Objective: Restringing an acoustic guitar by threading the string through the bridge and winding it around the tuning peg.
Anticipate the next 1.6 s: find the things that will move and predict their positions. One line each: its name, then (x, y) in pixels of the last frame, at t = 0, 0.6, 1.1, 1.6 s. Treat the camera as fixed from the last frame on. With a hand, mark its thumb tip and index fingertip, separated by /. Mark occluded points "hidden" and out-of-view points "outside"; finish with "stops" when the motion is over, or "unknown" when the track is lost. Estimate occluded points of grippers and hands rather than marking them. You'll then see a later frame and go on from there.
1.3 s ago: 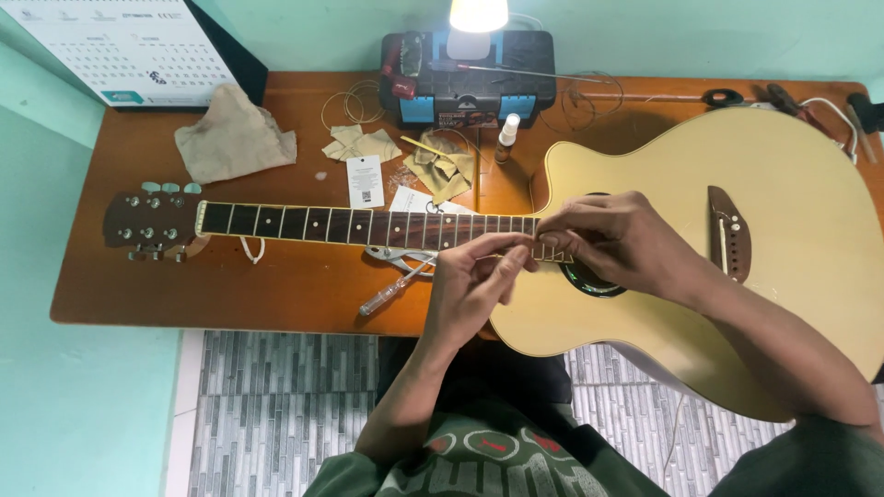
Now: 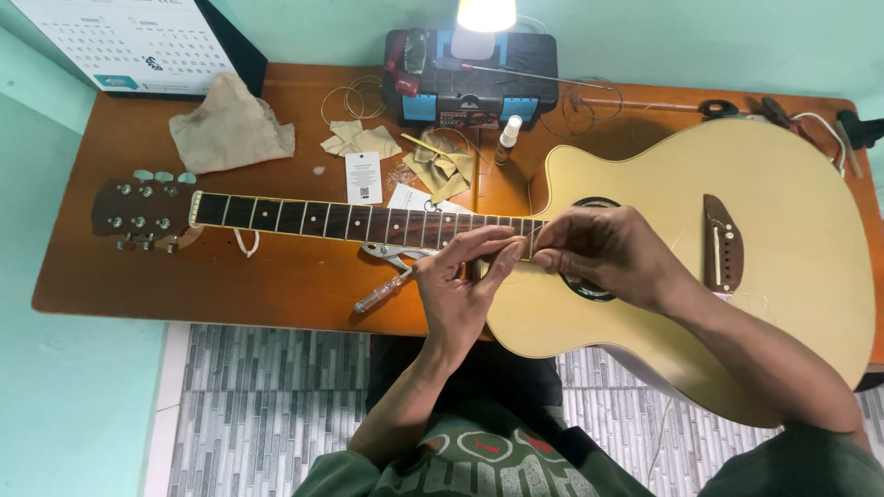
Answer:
left hand: (526, 249)/(515, 231) (533, 256)/(530, 230) (509, 255)/(524, 248) (526, 252)/(524, 227)
right hand: (535, 264)/(534, 255) (530, 255)/(531, 241) (556, 227)/(554, 220) (535, 228)/(532, 225)

